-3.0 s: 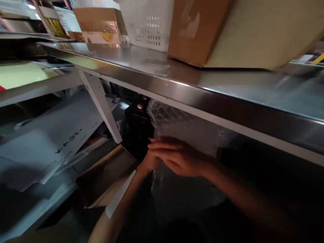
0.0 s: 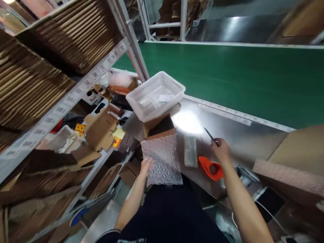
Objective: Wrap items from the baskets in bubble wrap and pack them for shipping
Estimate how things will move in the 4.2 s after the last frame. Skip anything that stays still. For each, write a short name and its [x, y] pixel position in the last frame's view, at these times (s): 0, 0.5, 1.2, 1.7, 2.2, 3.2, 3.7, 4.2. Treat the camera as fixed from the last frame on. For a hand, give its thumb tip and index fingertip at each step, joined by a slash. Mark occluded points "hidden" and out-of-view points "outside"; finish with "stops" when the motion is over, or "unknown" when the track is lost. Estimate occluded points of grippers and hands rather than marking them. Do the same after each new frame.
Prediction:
bubble wrap sheet: [162, 160] [162, 160] [164, 160] [166, 159] [160, 151] [158, 131] [158, 134] [157, 134]
clear greenish packaged item: [190, 151] [190, 151] [190, 151] [190, 151] [190, 151] [191, 150] [153, 118] [153, 127]
black utility knife: [211, 136] [176, 156] [154, 152] [188, 150] [204, 141] [202, 143] stops
right hand: [210, 142]/[211, 141] [179, 157]/[179, 159] [156, 156]/[157, 156] [184, 154]/[187, 153] [201, 142]/[209, 140] [183, 146]/[186, 137] [160, 126]/[146, 108] [159, 129]/[145, 121]

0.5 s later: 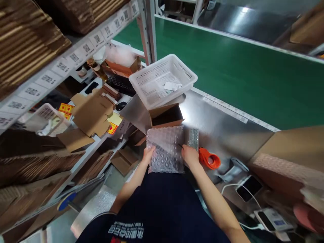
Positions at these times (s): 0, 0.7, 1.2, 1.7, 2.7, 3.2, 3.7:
bubble wrap sheet: [165, 149] [167, 149] [168, 149] [167, 140] [165, 120] [165, 124] [165, 124]
clear greenish packaged item: [192, 138] [192, 138] [192, 138] [192, 138] [194, 141] [167, 105] [161, 115]
black utility knife: [182, 146] [158, 141] [195, 142] [207, 133] [204, 135] stops
right hand: [184, 147]/[183, 149] [161, 145]/[160, 146] [193, 145]/[194, 144] [206, 134]/[213, 133] [189, 137]/[191, 128] [177, 115]/[164, 92] [169, 118]/[154, 108]

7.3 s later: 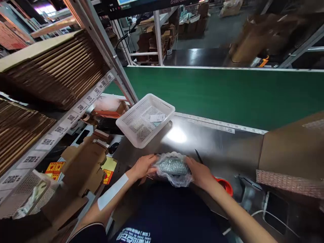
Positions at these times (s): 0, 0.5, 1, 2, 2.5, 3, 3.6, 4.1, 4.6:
small brown cardboard box: hidden [169, 166] [169, 166] [169, 166] [169, 166] [169, 166] [169, 166] [172, 162] [176, 164]
bubble wrap sheet: [173, 169] [174, 168] [169, 167] [163, 167] [167, 167] [169, 167] [166, 164] [168, 165] [172, 167]
clear greenish packaged item: [173, 166] [174, 166] [169, 166] [163, 166] [167, 165] [169, 163] [167, 163] [169, 163] [173, 165]
left hand: [158, 169]/[159, 161] [162, 168]/[163, 165] [159, 169]/[163, 161] [151, 166]/[157, 161] [152, 173]/[151, 176] [151, 169]/[150, 177] [154, 161]/[152, 157] [155, 160]/[155, 155] [155, 162]/[157, 158]
right hand: [193, 175]/[183, 160] [190, 178]/[184, 167] [179, 166]/[174, 161] [166, 169]/[163, 164] [169, 175]/[164, 176] [169, 179]/[166, 180] [169, 170]/[166, 168] [171, 175]/[171, 178] [176, 174]/[176, 167]

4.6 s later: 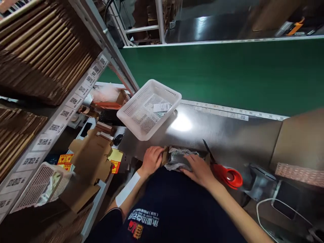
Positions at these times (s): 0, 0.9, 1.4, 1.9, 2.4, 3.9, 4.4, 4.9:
small brown cardboard box: [186, 160] [184, 160] [184, 160] [185, 161] [185, 161] [189, 164] [181, 159] [178, 158]
orange tape dispenser: [227, 175] [227, 175] [227, 175] [227, 175] [227, 175] [216, 166] [191, 168] [188, 165]

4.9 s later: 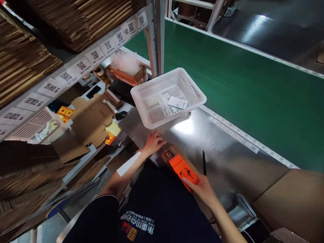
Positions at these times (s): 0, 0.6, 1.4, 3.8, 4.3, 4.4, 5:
small brown cardboard box: [173, 159] [174, 159] [170, 163] hidden [188, 163] [188, 163] [196, 166]
orange tape dispenser: [183, 171] [178, 166] [179, 167] [228, 179] [221, 182] [222, 182] [227, 185]
white shipping label: [178, 103] [178, 103] [178, 103] [178, 103] [185, 102] [186, 104] [195, 118]
left hand: [165, 144]/[164, 147] [167, 147]/[167, 150] [166, 161]/[174, 149] unknown
right hand: [182, 179]/[182, 177] [176, 168]/[183, 176] [176, 169]/[181, 173] [221, 179]/[216, 177] [213, 182]/[217, 179] unknown

